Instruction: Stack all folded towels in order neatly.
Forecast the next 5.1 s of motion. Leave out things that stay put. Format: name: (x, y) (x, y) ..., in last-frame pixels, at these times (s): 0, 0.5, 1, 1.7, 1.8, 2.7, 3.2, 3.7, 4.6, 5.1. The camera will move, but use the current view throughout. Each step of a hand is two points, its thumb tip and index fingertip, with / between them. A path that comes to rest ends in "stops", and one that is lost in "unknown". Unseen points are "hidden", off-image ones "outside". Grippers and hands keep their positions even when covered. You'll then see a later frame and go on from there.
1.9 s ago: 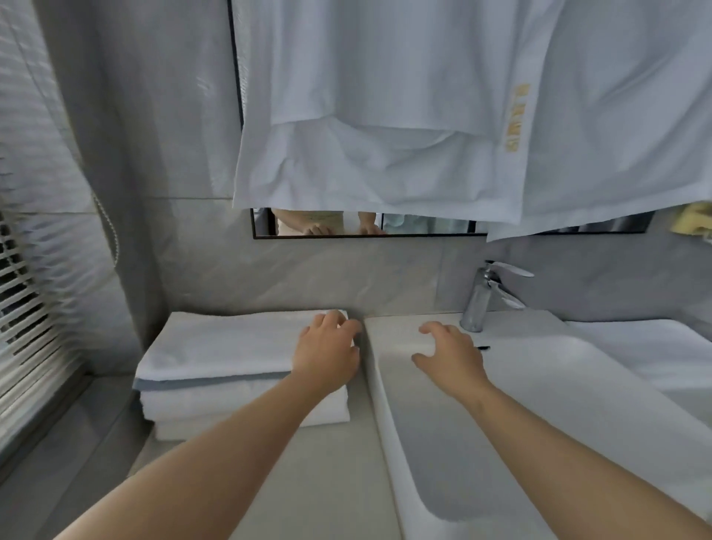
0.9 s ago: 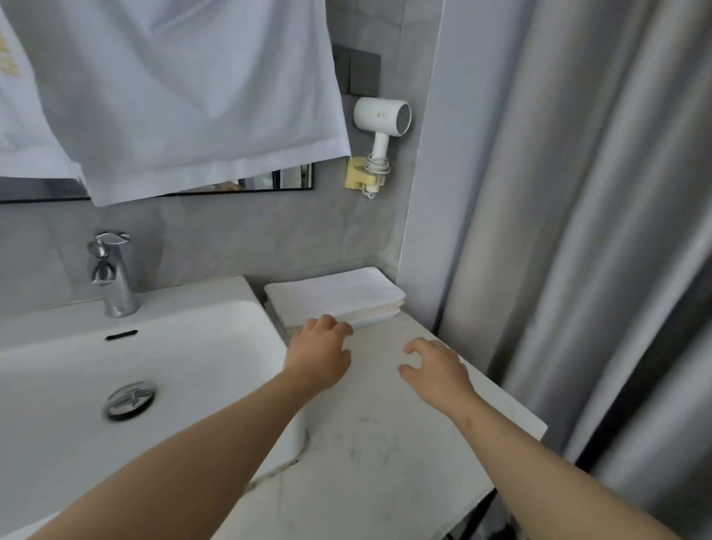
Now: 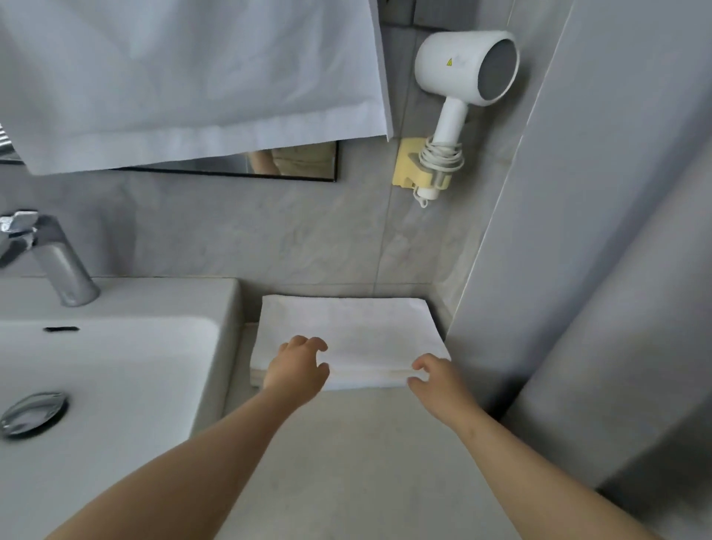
white folded towel: (350, 331) (350, 331) (350, 331) (350, 331) (350, 331) (350, 342) (350, 343) (344, 341) outside hidden
left hand: (324, 357)/(324, 340) (286, 345)/(276, 324) (276, 345)/(253, 333) (264, 340)/(255, 330) (263, 338)/(257, 330) (260, 344)/(248, 352) (271, 325)/(263, 334) (269, 298)/(261, 307) outside unknown
right hand: (411, 375)/(412, 365) (418, 345)/(423, 328) (412, 347)/(429, 334) (414, 344)/(428, 326) (418, 344)/(431, 323) (430, 344)/(430, 347) (416, 333)/(419, 336) (398, 299)/(404, 303) (100, 349)/(118, 348) outside

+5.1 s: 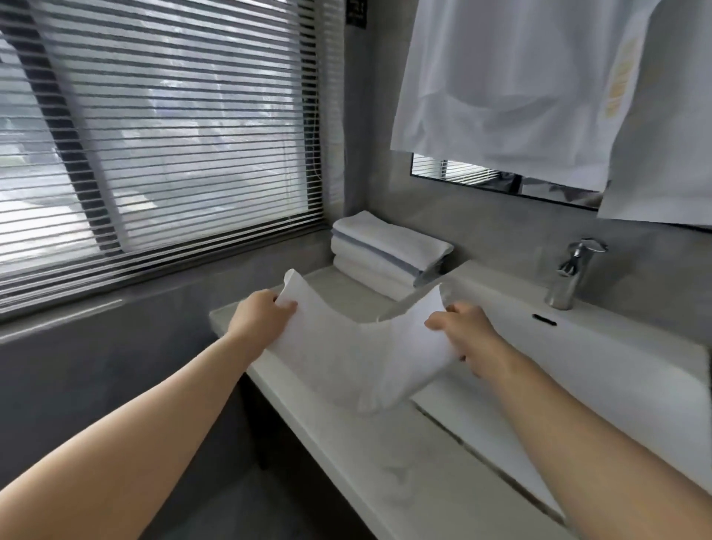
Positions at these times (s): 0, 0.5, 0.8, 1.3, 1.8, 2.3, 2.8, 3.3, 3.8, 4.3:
white folded towel: (362, 359) (289, 310) (300, 272) (349, 227) (373, 212) (381, 221) stops
left hand: (289, 298)/(283, 316) (219, 267)/(214, 278) (246, 234)/(242, 243) (302, 197)/(302, 198) (340, 193)/(339, 195) (352, 209)/(351, 212) (349, 215)/(359, 210) (352, 206)/(358, 207) (351, 212)/(357, 216) (352, 217)/(354, 214)
right hand: (430, 321)/(445, 323) (346, 276)/(353, 264) (353, 239)/(343, 238) (399, 218)/(395, 213) (428, 216)/(422, 212) (437, 231)/(432, 226) (427, 246)/(439, 246) (430, 237)/(435, 227) (432, 251)/(440, 246) (427, 250)/(436, 250)

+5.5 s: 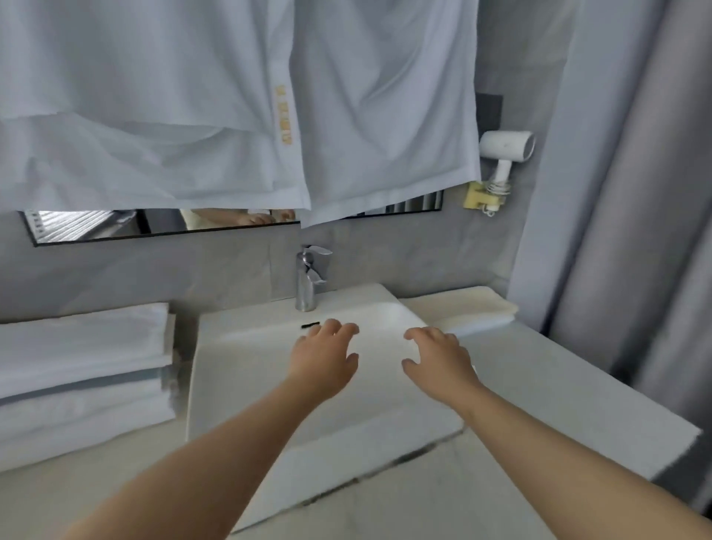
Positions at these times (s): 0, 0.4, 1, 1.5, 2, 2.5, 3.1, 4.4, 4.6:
left hand: (357, 344)/(357, 318) (502, 351)/(492, 324) (504, 321)/(498, 309) (481, 318)/(471, 309) (466, 318)/(456, 310) (451, 324)/(441, 314) (431, 309)/(425, 308) (427, 292)/(419, 305) (424, 300)/(415, 308)
right hand: (404, 352)/(404, 327) (556, 360)/(549, 340) (552, 332)/(545, 322) (529, 319)/(521, 313) (508, 311)/(498, 307) (496, 313)/(490, 309) (504, 303)/(503, 302) (496, 286)/(502, 296) (494, 293)/(497, 298)

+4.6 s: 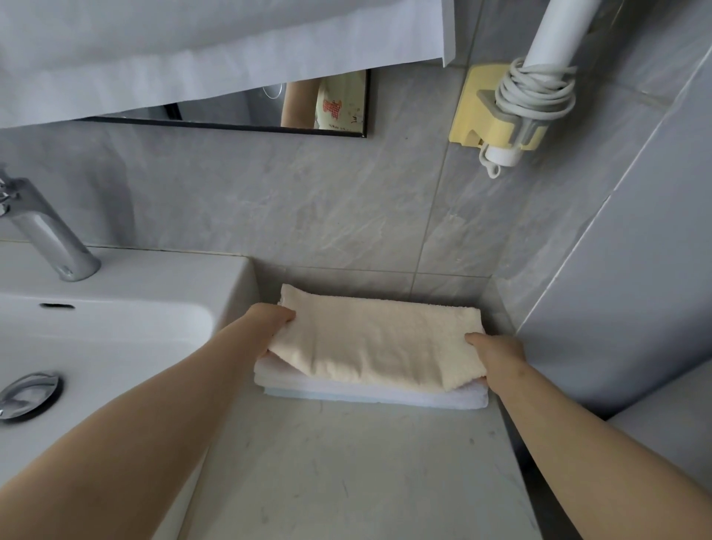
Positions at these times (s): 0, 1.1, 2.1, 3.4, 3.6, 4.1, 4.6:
cream folded towel: (380, 342) (276, 352) outside outside outside outside outside
left hand: (295, 312)/(285, 316) (63, 301)/(71, 327) unknown
right hand: (464, 337)/(474, 345) (337, 319)/(346, 323) unknown

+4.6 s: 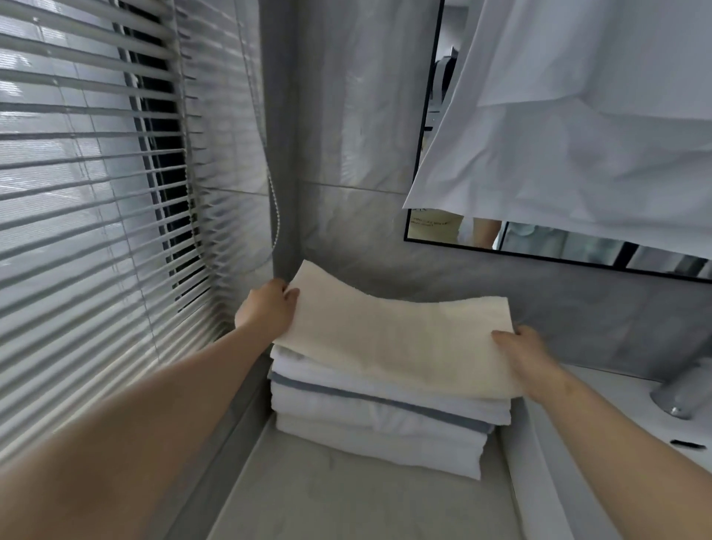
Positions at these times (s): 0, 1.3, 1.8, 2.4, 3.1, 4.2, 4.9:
cream folded towel: (397, 341) (390, 355) (391, 344) (368, 312) (368, 312) hidden hidden
left hand: (292, 284)/(283, 296) (291, 314)/(283, 313) (313, 309)/(307, 290) (527, 386)/(526, 360) outside outside outside
right hand: (492, 333)/(489, 332) (486, 354)/(494, 351) (482, 345)/(490, 333) (596, 423)/(594, 395) unknown

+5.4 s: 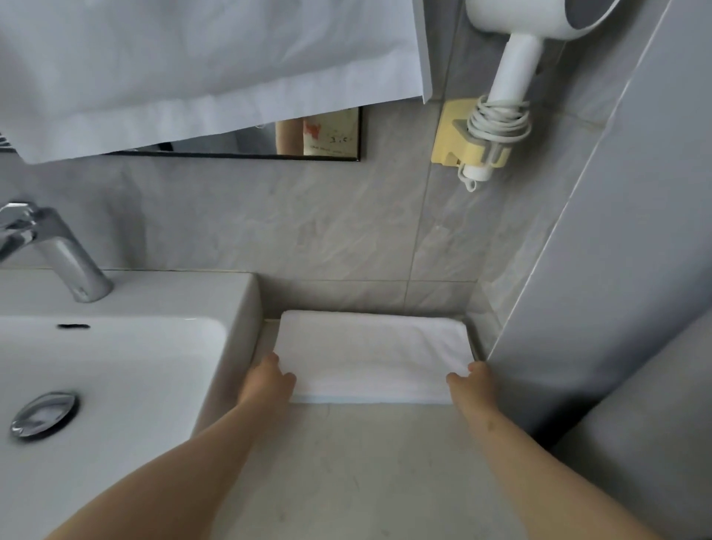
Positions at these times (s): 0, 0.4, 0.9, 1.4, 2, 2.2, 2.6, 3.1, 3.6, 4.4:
white folded towel: (373, 356) (373, 355) (374, 355) (373, 356) (374, 357) (374, 357) (375, 358) (374, 358) (375, 359) (372, 375)
left hand: (287, 373)/(274, 359) (284, 348)/(272, 358) (291, 357)/(276, 356) (293, 363)/(274, 357) (293, 364)/(269, 358) (293, 365)/(269, 362) (295, 369)/(273, 369) (291, 369)/(270, 366) (293, 367)/(267, 361) (287, 379)/(277, 390)
right hand: (454, 378)/(471, 366) (451, 366)/(471, 363) (455, 369)/(472, 361) (451, 374)/(464, 368) (449, 377)/(466, 365) (448, 377)/(468, 367) (446, 377)/(466, 369) (451, 376)/(464, 372) (446, 379)/(472, 371) (446, 397)/(466, 389)

